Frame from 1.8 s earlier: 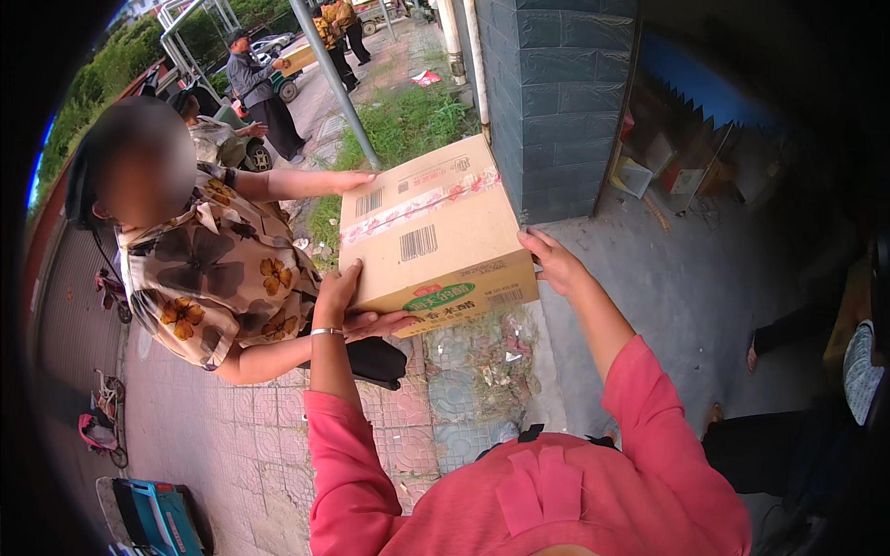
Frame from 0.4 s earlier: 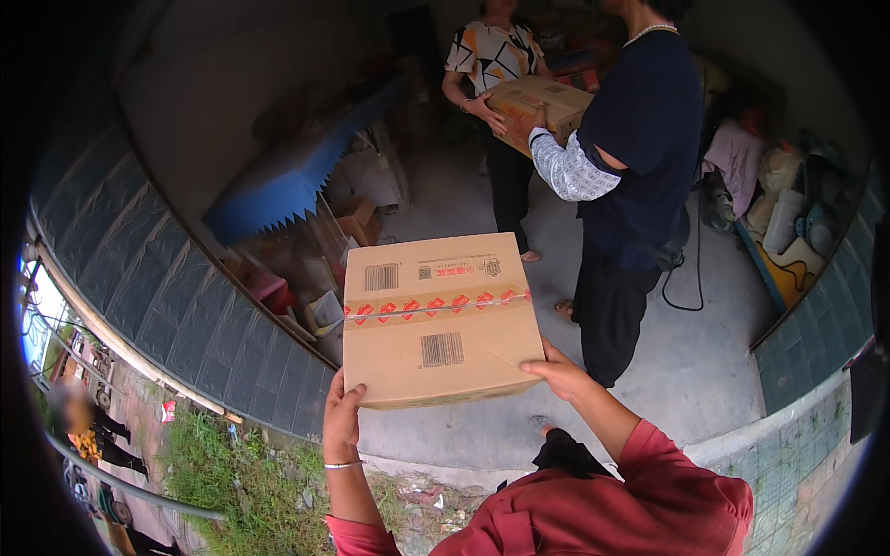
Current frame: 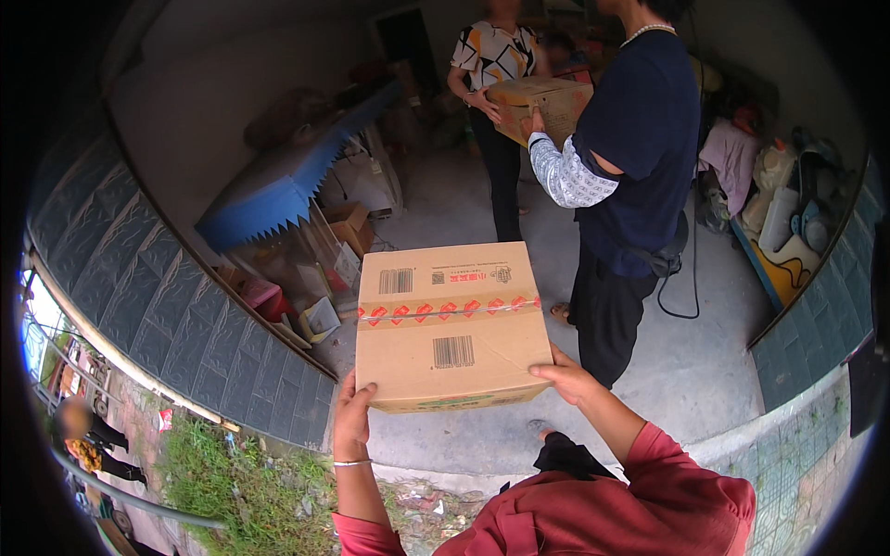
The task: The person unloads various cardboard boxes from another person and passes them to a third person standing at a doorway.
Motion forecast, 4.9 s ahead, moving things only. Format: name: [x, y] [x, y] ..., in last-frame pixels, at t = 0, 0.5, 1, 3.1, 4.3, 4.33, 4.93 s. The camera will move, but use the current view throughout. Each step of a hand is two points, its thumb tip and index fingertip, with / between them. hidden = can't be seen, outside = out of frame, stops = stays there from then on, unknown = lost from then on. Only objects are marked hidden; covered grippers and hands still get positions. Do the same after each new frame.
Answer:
cardboard box with red-patterned tape: [452, 327] [417, 328] [430, 321] [482, 92] stops
green and brown cooking wine box: hidden hidden hidden outside [284, 518] [290, 507] [441, 347]
left hand: [372, 386]/[367, 364] [371, 387]/[367, 363] [374, 380]/[372, 359] [358, 461]/[347, 452] outside outside/[280, 554] [379, 401]/[377, 377]

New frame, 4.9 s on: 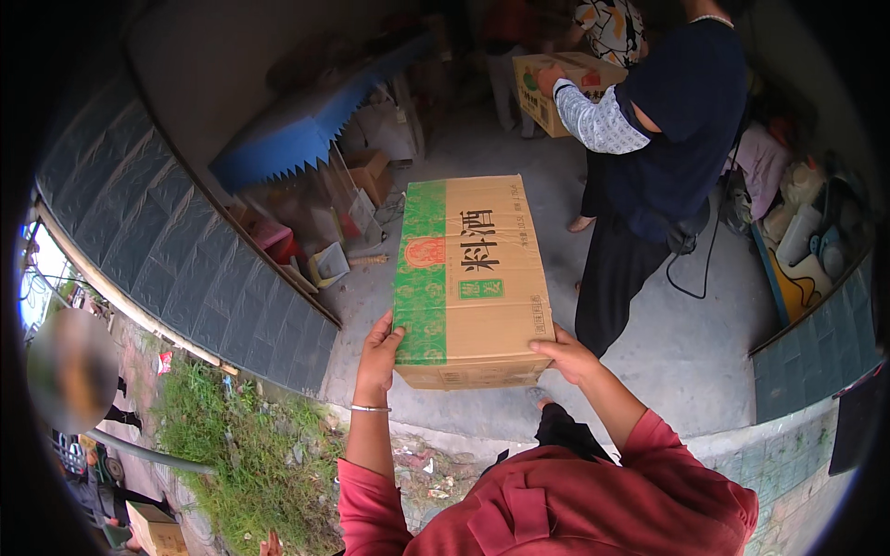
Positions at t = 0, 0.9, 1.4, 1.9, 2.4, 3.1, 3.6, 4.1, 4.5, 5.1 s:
green and brown cooking wine box: [470, 278] [467, 280] [468, 278] [472, 276] [472, 277] [470, 270] [461, 218] [461, 218] hidden hidden
clear-taped cardboard box with green patch: hidden hidden [172, 535] [172, 535] [172, 535] [172, 535] [172, 535] [172, 535] [172, 535] [217, 507]
left hand: [401, 330]/[401, 309] [403, 322]/[404, 302] [409, 317]/[409, 297] [412, 313]/[412, 293] [414, 312]/[415, 292] [424, 298]/[427, 277] [423, 288]/[401, 272] [417, 541]/[416, 539] [358, 534]/[354, 528] [272, 546]/[288, 553]
right hand: [533, 345]/[531, 319] [530, 340]/[528, 317] [532, 338]/[532, 315] [537, 337]/[535, 313] [537, 337]/[535, 313] [550, 323]/[544, 309] [544, 264]/[537, 262] [415, 374]/[411, 368] [352, 410]/[352, 404] [278, 445]/[280, 421]

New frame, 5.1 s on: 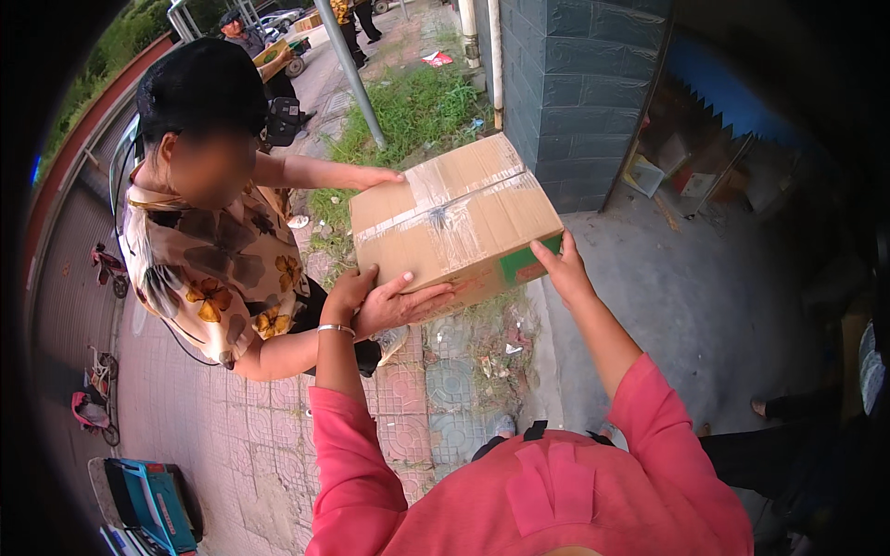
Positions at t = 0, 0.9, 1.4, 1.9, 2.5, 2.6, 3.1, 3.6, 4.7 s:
clear-taped cardboard box with green patch: [456, 227] [731, 333] [779, 408] [769, 410] [761, 398] [761, 398] [763, 381] hidden hidden
cardboard box with red-patterned tape: hidden hidden [803, 412] [803, 412] [803, 412] [803, 412] [803, 412] [803, 412] [726, 365]
left hand: [371, 264]/[370, 282] [562, 288]/[560, 263] [695, 328]/[695, 308] [687, 335]/[692, 314] [688, 335]/[691, 316] [691, 335]/[694, 317] [717, 332]/[721, 312] [762, 338]/[761, 298] [473, 323]/[477, 308]
right hand: [534, 243]/[551, 227] [699, 367]/[703, 357] [734, 452]/[733, 449] [727, 453]/[725, 447] [725, 452]/[725, 448] [727, 453]/[726, 448] [736, 453]/[733, 448] [768, 442]/[766, 439] [640, 339]/[639, 320]

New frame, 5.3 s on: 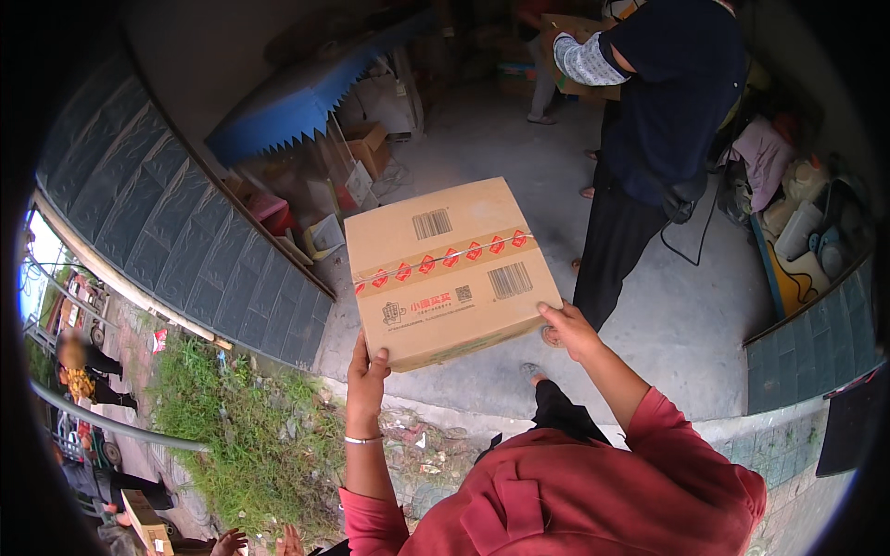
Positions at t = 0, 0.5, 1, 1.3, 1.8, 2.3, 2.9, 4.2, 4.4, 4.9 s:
cardboard box with red-patterned tape: [451, 272] [470, 251] [463, 256] [465, 254] [473, 244] [490, 225] [553, 87] stops
small cardboard box with red side print: hidden hidden [151, 511] [151, 511] [151, 511] [151, 511] [151, 511] [219, 542] [227, 519] [365, 370]
left hand: [382, 350]/[369, 328] [409, 317]/[398, 295] [408, 315]/[396, 294] [410, 313]/[402, 297] [415, 296]/[409, 279] [444, 270]/[430, 250] [270, 512]/[255, 508] [256, 554]/[261, 555] [262, 525]/[249, 514] [344, 388]/[329, 362]
right hand: [540, 305]/[541, 300] [564, 293]/[560, 296] [562, 292]/[561, 294] [563, 291]/[562, 292] [568, 284]/[570, 283] [598, 265]/[596, 260] [399, 365]/[398, 350] [319, 485]/[301, 461] [349, 454]/[339, 430] [511, 341]/[507, 322]

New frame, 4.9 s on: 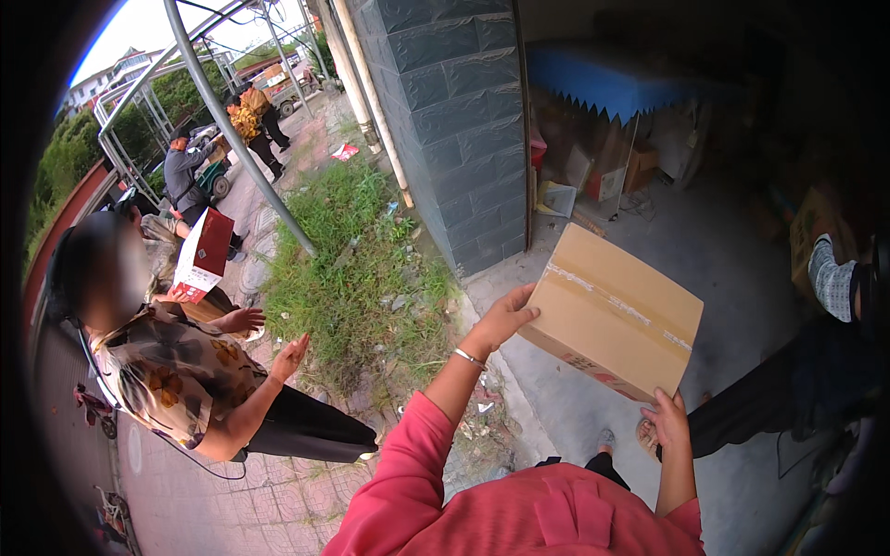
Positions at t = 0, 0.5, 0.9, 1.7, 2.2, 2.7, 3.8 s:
small cardboard box with red side print: [612, 311] [668, 330] [670, 325] [714, 325] [719, 327] [716, 320] [748, 235]
left hand: [538, 311]/[541, 284] [613, 317]/[612, 291] [615, 312]/[615, 289] [613, 310]/[614, 294] [615, 309]/[617, 294] [626, 308]/[624, 293] [497, 332]/[483, 288]
right hand: [658, 392]/[662, 378] [700, 409]/[702, 398] [704, 403]/[708, 391] [700, 404]/[706, 394] [700, 405]/[708, 395] [708, 405]/[713, 397] [601, 374]/[600, 363]

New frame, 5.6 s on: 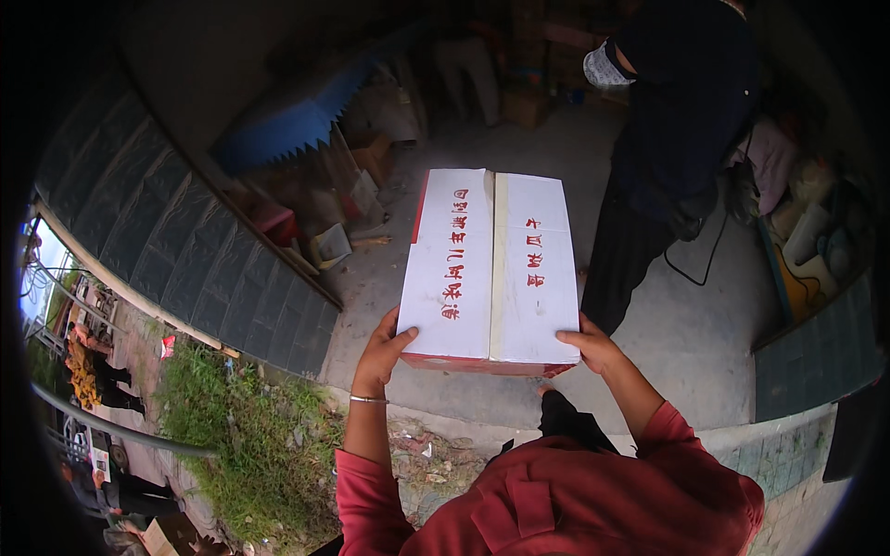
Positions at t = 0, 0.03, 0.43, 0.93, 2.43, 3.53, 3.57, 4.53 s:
white and red box: [489, 271] [489, 271] [486, 270] [486, 273] [620, 80] [620, 80] [620, 80] hidden
long cardboard box with stacking diagrams: [170, 535] [170, 535] [170, 535] [170, 535] outside [490, 295] [495, 292] [489, 158]
left hand: [416, 331]/[412, 306] [416, 331]/[412, 306] [414, 334]/[409, 311] [417, 337]/[412, 311] outside [424, 368]/[415, 334] [426, 364]/[418, 331] [414, 351]/[399, 328]

